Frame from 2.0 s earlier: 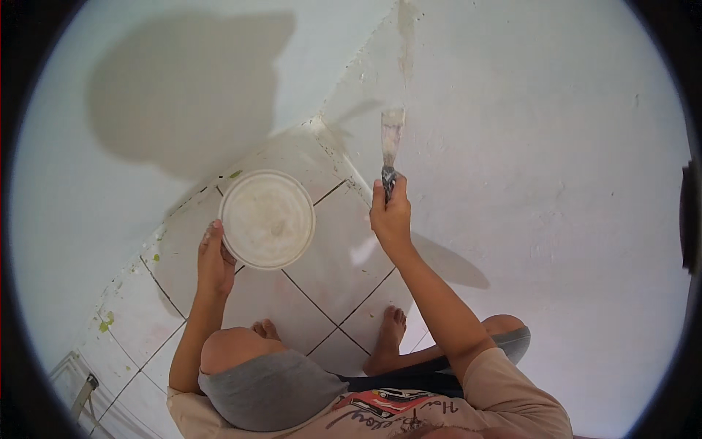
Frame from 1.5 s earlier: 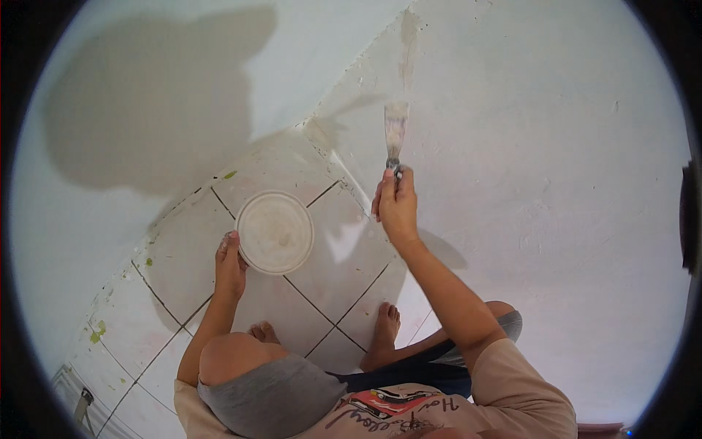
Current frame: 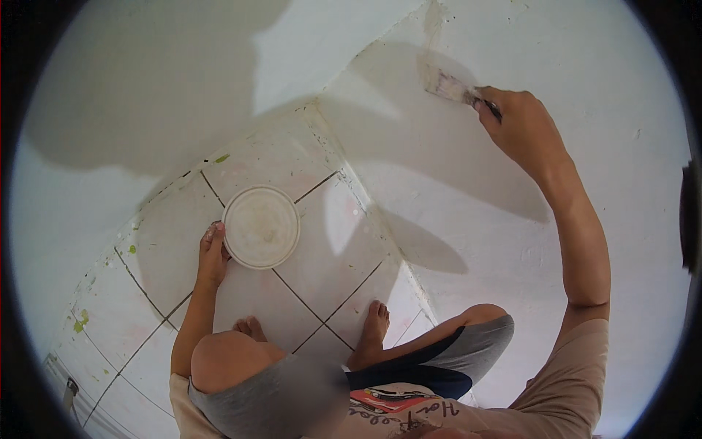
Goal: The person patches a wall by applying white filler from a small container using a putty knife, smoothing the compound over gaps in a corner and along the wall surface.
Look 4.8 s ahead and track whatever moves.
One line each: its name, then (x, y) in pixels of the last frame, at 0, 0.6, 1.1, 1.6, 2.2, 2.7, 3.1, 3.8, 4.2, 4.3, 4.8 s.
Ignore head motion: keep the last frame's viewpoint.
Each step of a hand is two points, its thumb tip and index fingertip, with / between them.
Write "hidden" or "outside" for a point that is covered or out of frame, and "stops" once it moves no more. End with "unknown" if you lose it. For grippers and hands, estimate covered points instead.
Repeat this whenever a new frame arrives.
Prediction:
putty knife with black handle: (461, 93) (445, 103) (448, 86) (459, 90) (465, 86) (432, 88) (420, 53) (404, 66) (393, 132) (391, 130) (389, 143)
right hand: (486, 106)/(483, 96) (466, 120)/(464, 111) (466, 112)/(465, 99) (476, 116)/(477, 105) (478, 109)/(480, 96) (424, 115)/(425, 123) (404, 79)/(405, 89) (383, 94)/(385, 103) (378, 147)/(376, 151) (375, 149)/(373, 154) (373, 161)/(374, 168)

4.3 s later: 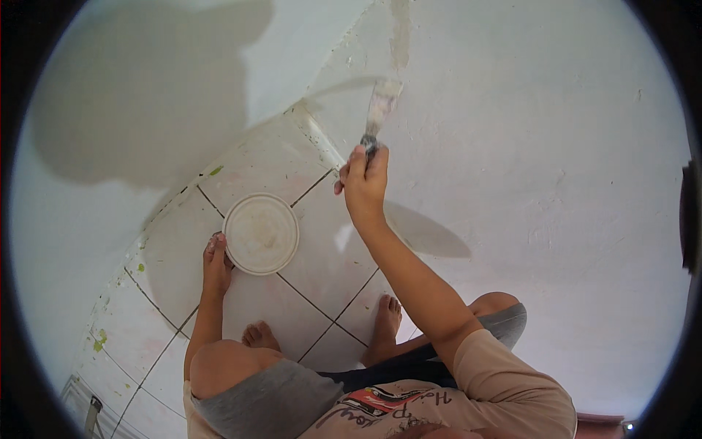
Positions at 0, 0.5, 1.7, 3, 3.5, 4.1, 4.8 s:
putty knife with black handle: (375, 123) (374, 136) (377, 77) (297, 242) (302, 235) stops
right hand: (361, 145)/(360, 149) (361, 156)/(362, 164) (359, 99)/(359, 105) (314, 246)/(319, 238) (320, 240)/(323, 232) (318, 238)/(323, 237) (315, 238)/(322, 238)

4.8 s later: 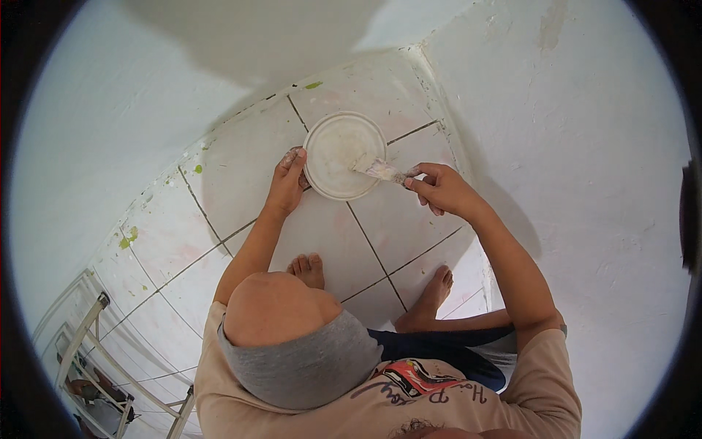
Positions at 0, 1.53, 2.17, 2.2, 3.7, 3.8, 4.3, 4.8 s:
putty knife with black handle: (391, 173) (382, 168) (385, 162) (385, 163) (462, 83) (481, 82) (555, 58) (570, 44)
right hand: (406, 183)/(410, 186) (397, 180)/(401, 182) (402, 174)/(403, 170) (401, 173)/(403, 168) (461, 118)/(462, 109) (480, 116)/(479, 110) (547, 89)/(545, 86) (574, 64)/(556, 60)

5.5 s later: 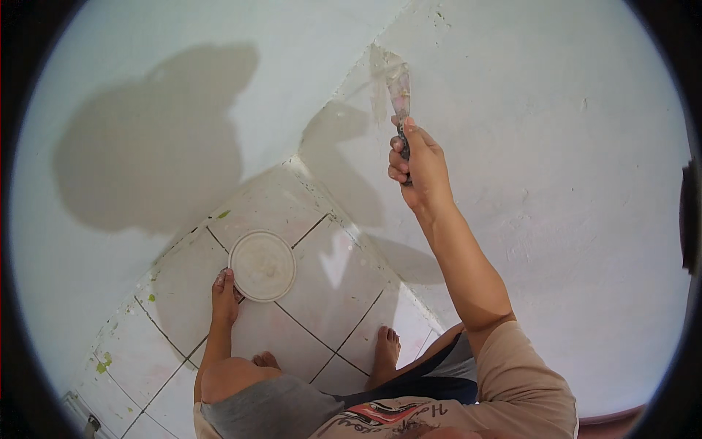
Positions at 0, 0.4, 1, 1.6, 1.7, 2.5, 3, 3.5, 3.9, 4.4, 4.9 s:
putty knife with black handle: (401, 112) (400, 105) (395, 104) (406, 105) (402, 113) (402, 111) (404, 107) (450, 69) (472, 42) (476, 33) (484, 38)
right hand: (410, 119)/(394, 125) (406, 111)/(392, 120) (405, 111)/(398, 127) (409, 110)/(402, 126) (409, 116)/(398, 131) (407, 114)/(397, 130) (412, 116)/(401, 131) (461, 98)/(465, 80) (494, 70)/(488, 52) (499, 58)/(492, 42) (508, 61)/(503, 49)

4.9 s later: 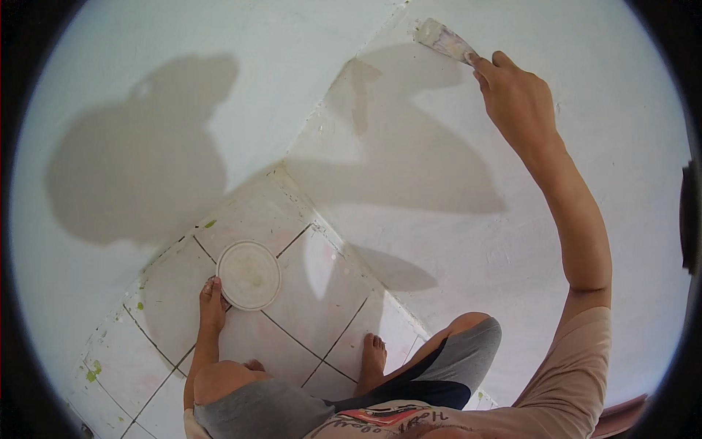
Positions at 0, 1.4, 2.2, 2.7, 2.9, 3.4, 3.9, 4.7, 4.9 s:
putty knife with black handle: (460, 50) (449, 66) (427, 70) (448, 69) (464, 58) (458, 40) (456, 37) (447, 58) (441, 73)
right hand: (482, 72)/(478, 60) (472, 95)/(466, 79) (432, 106)/(436, 89) (459, 111)/(462, 96) (492, 83)/(490, 86) (483, 45)/(482, 45) (481, 44)/(481, 43) (464, 79)/(467, 74) (452, 95)/(457, 85)

